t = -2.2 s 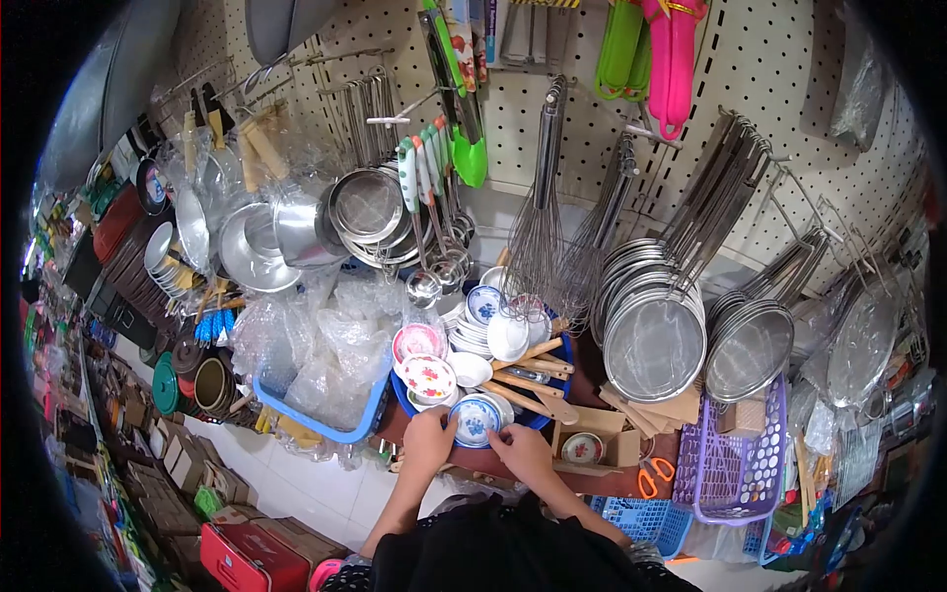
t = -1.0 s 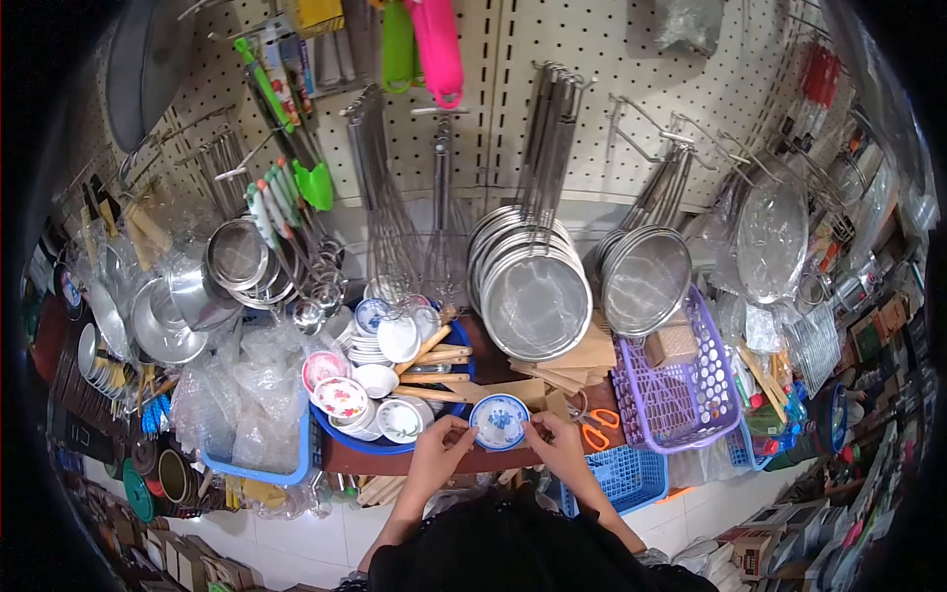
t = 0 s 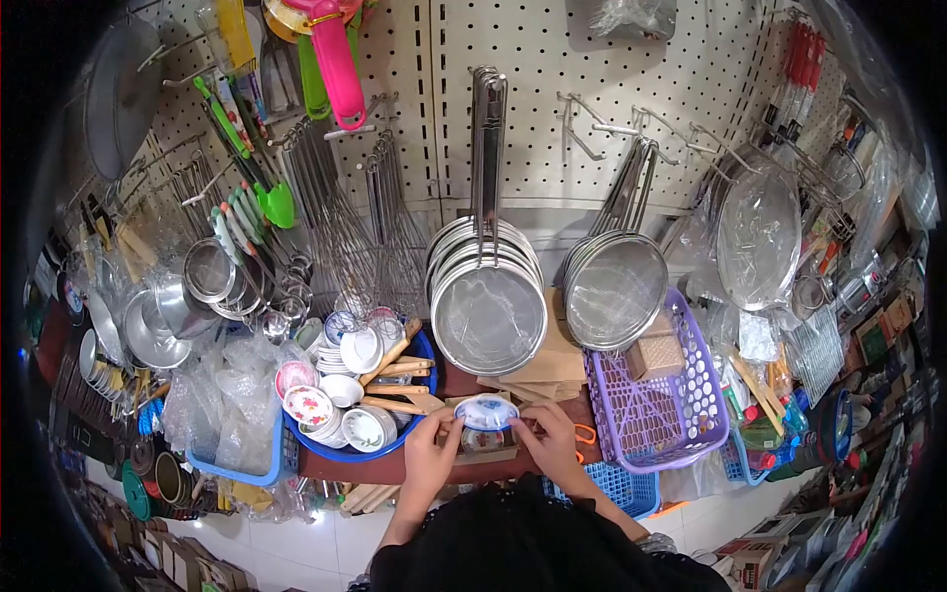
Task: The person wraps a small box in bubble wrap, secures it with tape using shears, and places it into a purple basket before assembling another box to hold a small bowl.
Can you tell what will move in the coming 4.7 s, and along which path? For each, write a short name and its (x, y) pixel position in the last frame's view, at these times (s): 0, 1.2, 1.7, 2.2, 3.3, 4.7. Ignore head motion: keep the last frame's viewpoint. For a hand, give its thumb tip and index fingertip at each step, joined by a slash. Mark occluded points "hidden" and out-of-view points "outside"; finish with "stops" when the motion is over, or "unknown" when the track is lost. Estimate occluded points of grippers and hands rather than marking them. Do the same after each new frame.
small blue floral dish: (485, 413) (486, 440) stops
small green floral dish: (363, 429) (363, 429) (363, 429) (363, 430) (385, 422) (512, 442)
left hand: (460, 424)/(453, 420) (460, 442)/(463, 438) (454, 432)/(453, 426) (342, 427)/(335, 419) (351, 421)/(346, 435) (512, 442)/(515, 418)
right hand: (514, 422)/(520, 414) (509, 430)/(512, 429) (498, 431)/(498, 425) (387, 446)/(394, 441) (396, 423)/(403, 431) (534, 467)/(524, 453)

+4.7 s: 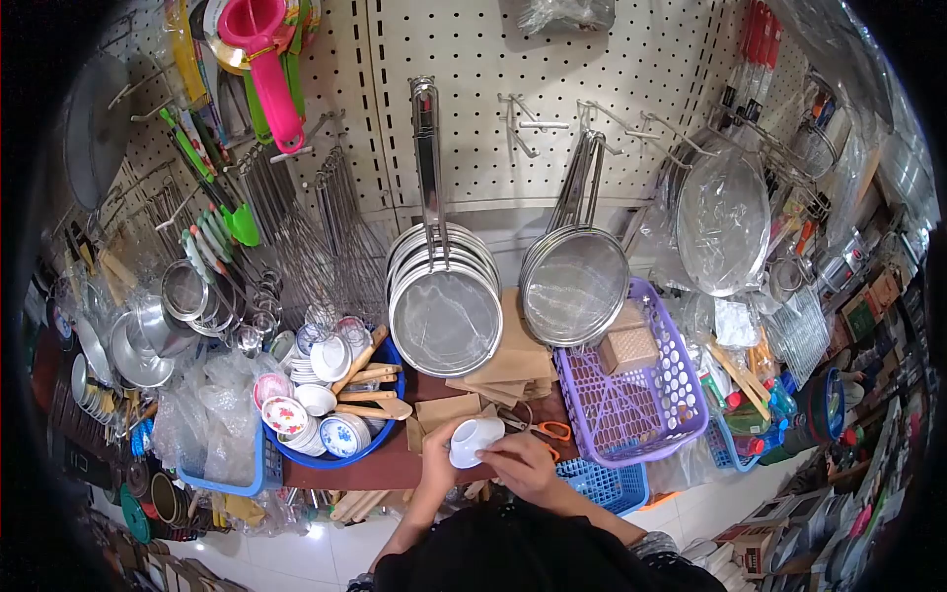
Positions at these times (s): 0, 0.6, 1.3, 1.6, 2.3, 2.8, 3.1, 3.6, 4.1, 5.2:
small green floral dish: (475, 441) (456, 410) (460, 440) (454, 438) (454, 438) (454, 438) (454, 438) hidden hidden hidden
small blue floral dish: (339, 435) (339, 435) (339, 435) (339, 435) (338, 435) (338, 434) (361, 435) (437, 420) (459, 430) (457, 439)
left hand: (475, 441)/(477, 418) (437, 421)/(429, 410) (432, 445)/(435, 444) (434, 431)/(431, 430) (321, 434)/(315, 421) (319, 435)/(315, 435) (335, 432)/(335, 429) (412, 423)/(408, 411) (436, 433)/(435, 434) (402, 428)/(412, 419)
right hand: (496, 465)/(482, 451) (477, 413)/(478, 400) (483, 428)/(482, 426) (480, 431)/(475, 422) (349, 441)/(352, 426) (352, 428)/(355, 419) (376, 428)/(381, 420) (454, 416)/(458, 409) (478, 421)/(476, 418) (498, 421)/(490, 411)

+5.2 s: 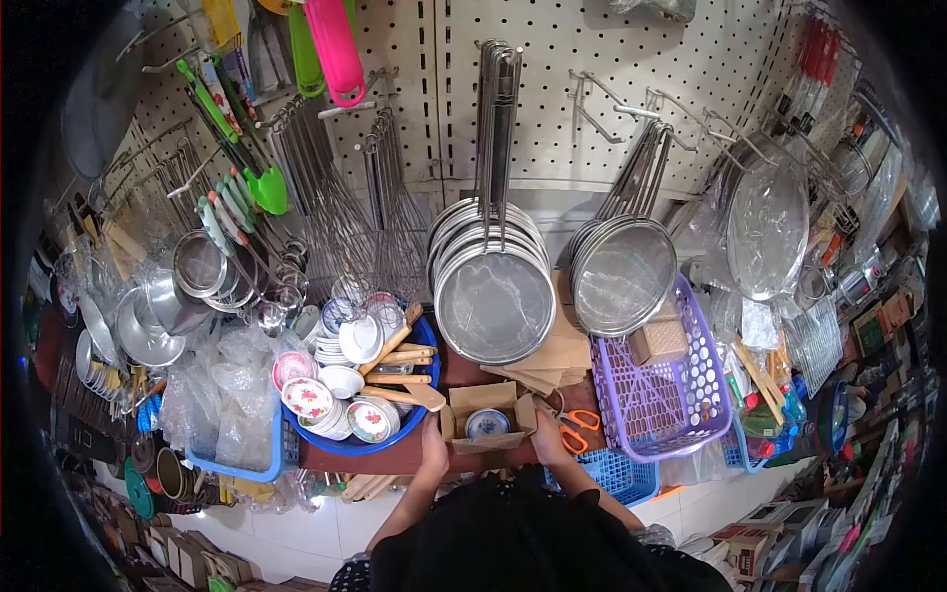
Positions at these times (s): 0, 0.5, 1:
left hand: (431, 412)/(440, 402) (449, 418)/(462, 406) (456, 425)/(457, 408)

